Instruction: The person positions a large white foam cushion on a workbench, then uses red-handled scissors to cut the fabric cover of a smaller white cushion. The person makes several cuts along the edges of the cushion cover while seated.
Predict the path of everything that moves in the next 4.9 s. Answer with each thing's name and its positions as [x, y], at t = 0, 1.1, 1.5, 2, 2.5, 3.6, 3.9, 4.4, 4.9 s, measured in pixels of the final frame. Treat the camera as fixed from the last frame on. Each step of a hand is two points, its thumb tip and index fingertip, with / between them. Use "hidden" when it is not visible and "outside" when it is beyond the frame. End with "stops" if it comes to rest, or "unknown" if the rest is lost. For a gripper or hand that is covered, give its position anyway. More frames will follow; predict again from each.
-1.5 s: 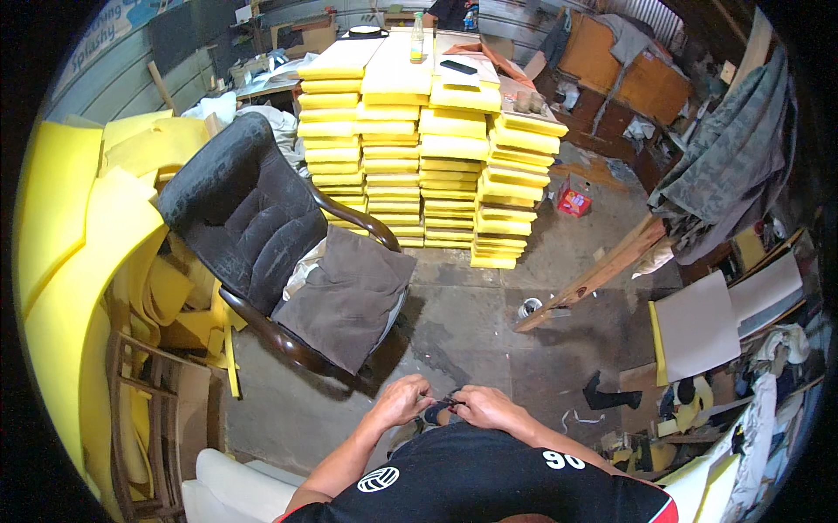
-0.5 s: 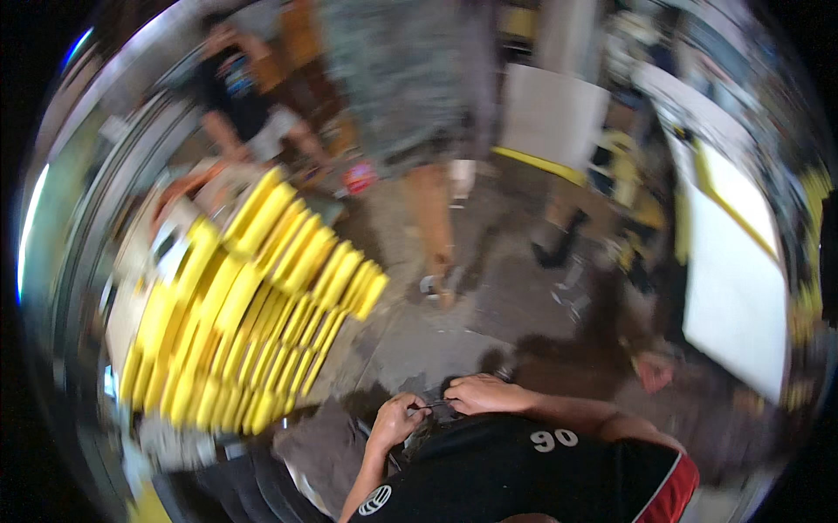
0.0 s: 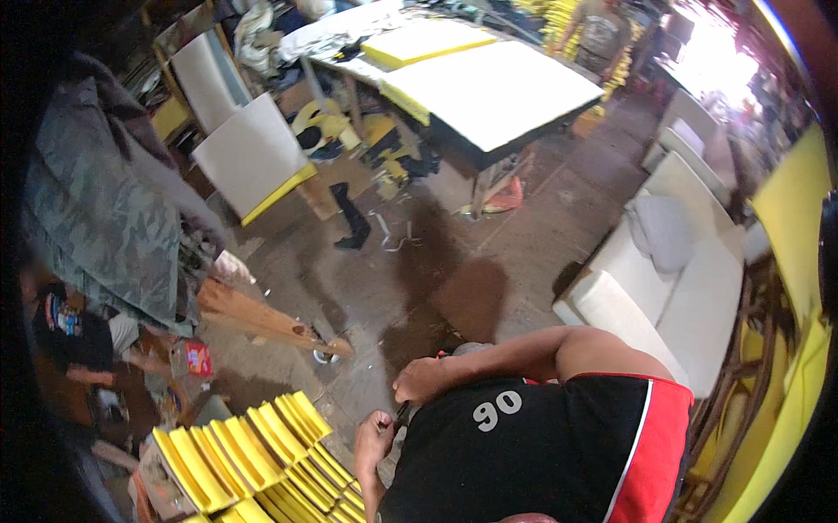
red-handled scissors: [401, 413] [450, 372] [475, 360] [475, 364] [472, 369] [477, 366] [473, 372] [475, 357] [477, 363]
left hand: [396, 423]/[388, 426] [434, 385]/[423, 385] [459, 379]/[446, 380] [461, 378]/[455, 378] [455, 383]/[450, 383] [460, 385]/[454, 383] [455, 395]/[448, 393] [452, 366]/[452, 360] [450, 361]/[450, 361]
right hand: [417, 401]/[413, 398] [460, 375]/[461, 367] [483, 368]/[479, 358] [486, 366]/[484, 362] [483, 373]/[481, 365] [484, 367]/[478, 363] [486, 370]/[482, 365] [489, 361]/[488, 353] [489, 363]/[490, 356]

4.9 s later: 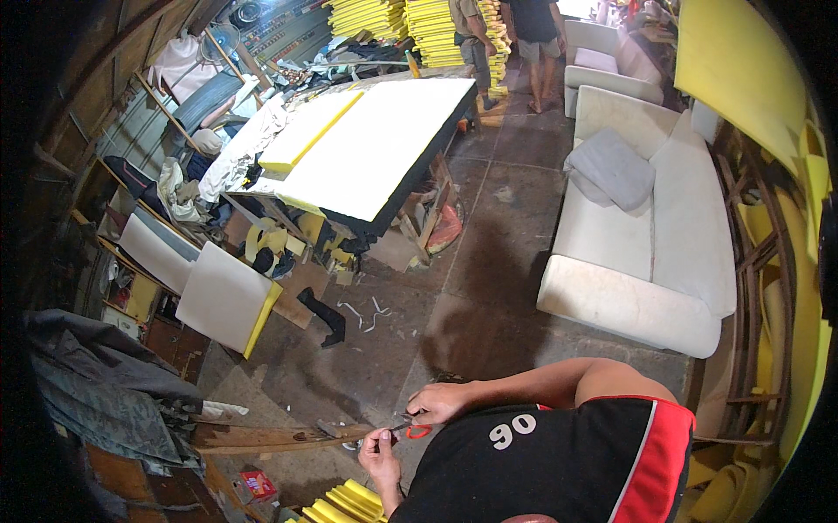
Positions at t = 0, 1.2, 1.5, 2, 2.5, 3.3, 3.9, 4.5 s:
red-handled scissors: [411, 426] [404, 409] [411, 417] [411, 412] [407, 421] [401, 429] [412, 427] [421, 430]
left hand: [386, 432]/[388, 432] [386, 418]/[388, 414] [390, 420]/[392, 420] [365, 426]/[371, 426] [386, 420]/[380, 412] [384, 424]/[383, 423] [371, 424]/[383, 425] [396, 435]/[394, 431]
right hand: [419, 424]/[423, 416] [419, 412]/[419, 407] [428, 414]/[424, 410] [422, 407]/[416, 405] [410, 418]/[406, 414] [406, 423]/[404, 419] [415, 421]/[418, 416] [424, 424]/[427, 418]

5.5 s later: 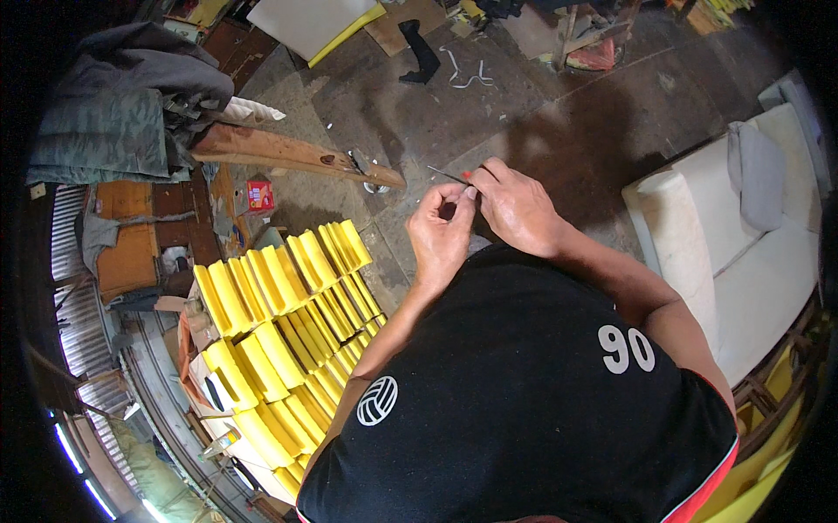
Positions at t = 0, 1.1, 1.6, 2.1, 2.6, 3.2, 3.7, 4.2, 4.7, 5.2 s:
red-handled scissors: [469, 183] [490, 195] [480, 185] [485, 204] [485, 207] [487, 208] [492, 215] [489, 207] [482, 186] [479, 188]
left hand: [470, 191]/[466, 192] [460, 178]/[470, 174] [457, 179]/[462, 174] [403, 169]/[414, 176] [434, 166]/[446, 173] [453, 182]/[450, 182] [412, 163]/[425, 172] [455, 177]/[457, 175] [455, 183]/[453, 185] [453, 186]/[449, 185]
right hand: [484, 198]/[479, 183] [491, 187]/[491, 177] [491, 192]/[493, 177] [488, 190]/[491, 182] [486, 194]/[490, 185] [488, 197]/[491, 189] stops

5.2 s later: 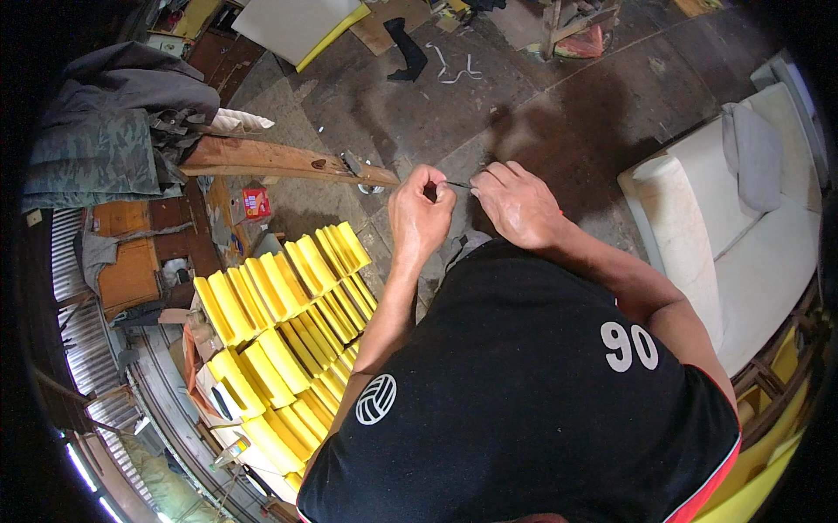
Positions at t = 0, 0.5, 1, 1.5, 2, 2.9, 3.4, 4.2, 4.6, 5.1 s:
red-handled scissors: [467, 186] [482, 202] [482, 205] [479, 207] [477, 204] [468, 192] [482, 185] [536, 88] [563, 69] [628, 153]
left hand: [441, 186]/[437, 185] [415, 174]/[423, 179] [461, 180]/[463, 178] [446, 174]/[453, 172] [452, 173]/[456, 172] [441, 161]/[446, 165] [472, 175]/[474, 189] [529, 91]/[531, 99] [552, 69]/[557, 69] [523, 120]/[517, 133]
right hand: [484, 197]/[483, 187] [483, 181]/[483, 173] [481, 180]/[479, 178] [478, 176]/[480, 175] [475, 177]/[476, 176] [467, 180]/[465, 173] [485, 156]/[482, 148] [537, 108]/[545, 97] [557, 80]/[570, 79] [624, 149]/[631, 156]

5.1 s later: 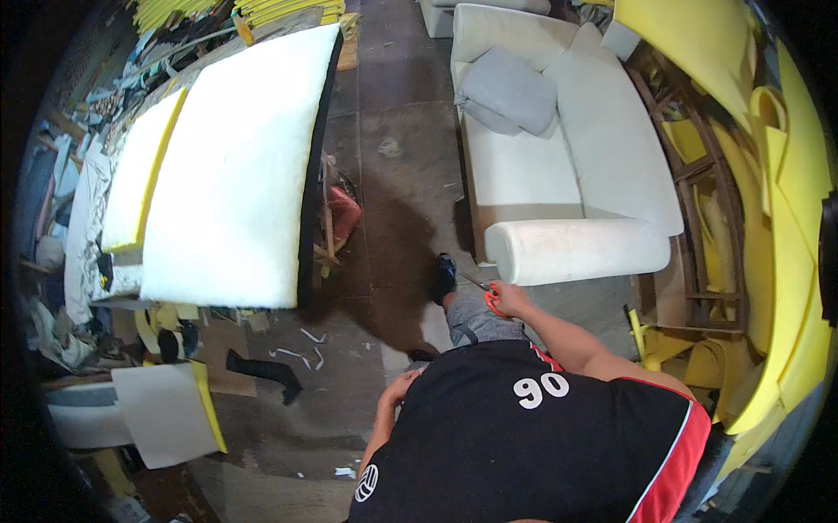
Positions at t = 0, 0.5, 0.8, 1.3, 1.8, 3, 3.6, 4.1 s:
red-handled scissors: [490, 293] [495, 232] [517, 238] [522, 236] [496, 123] [441, 31] [420, 21] [415, 14]
left hand: [419, 372]/[424, 376] [381, 292]/[375, 293] [411, 245]/[404, 244] [407, 188]/[402, 195] [393, 131]/[389, 135] [402, 63]/[400, 73] [402, 58]/[403, 64] [392, 28]/[391, 35]
right hand: [486, 298]/[492, 288] [499, 237]/[504, 237] [510, 246]/[519, 247] [516, 240]/[521, 248] [487, 127]/[496, 133] [440, 31]/[441, 34] [428, 18]/[426, 23] [425, 13]/[425, 17]

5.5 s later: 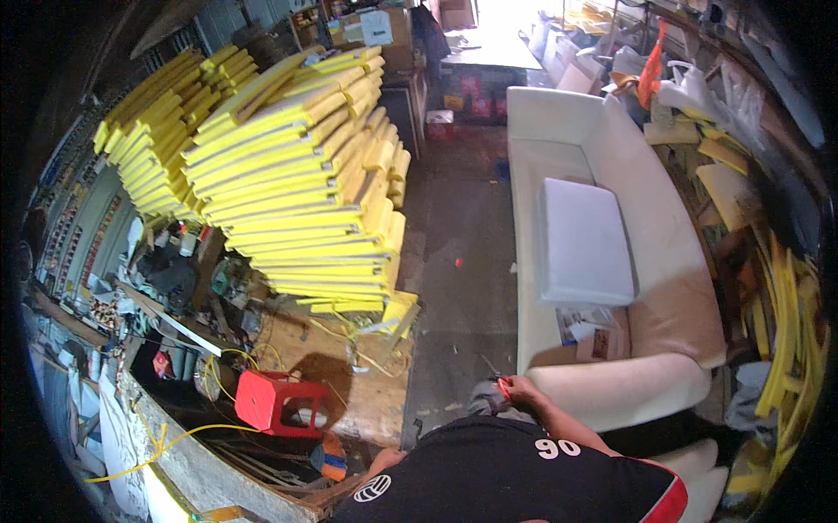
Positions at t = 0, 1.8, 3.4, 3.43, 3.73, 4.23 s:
red-handled scissors: [501, 383] [536, 273] [530, 190] [528, 183] [528, 178] [527, 171]
left hand: [406, 450]/[402, 455] [395, 25]/[386, 6] [422, 6]/[435, 10] [420, 7]/[437, 13] [424, 4]/[452, 2] [495, 59]/[495, 62]
right hand: [496, 386]/[506, 392] [527, 271]/[538, 285] [523, 186]/[533, 196] [521, 179]/[530, 189] [519, 180]/[527, 188] [523, 170]/[532, 179]

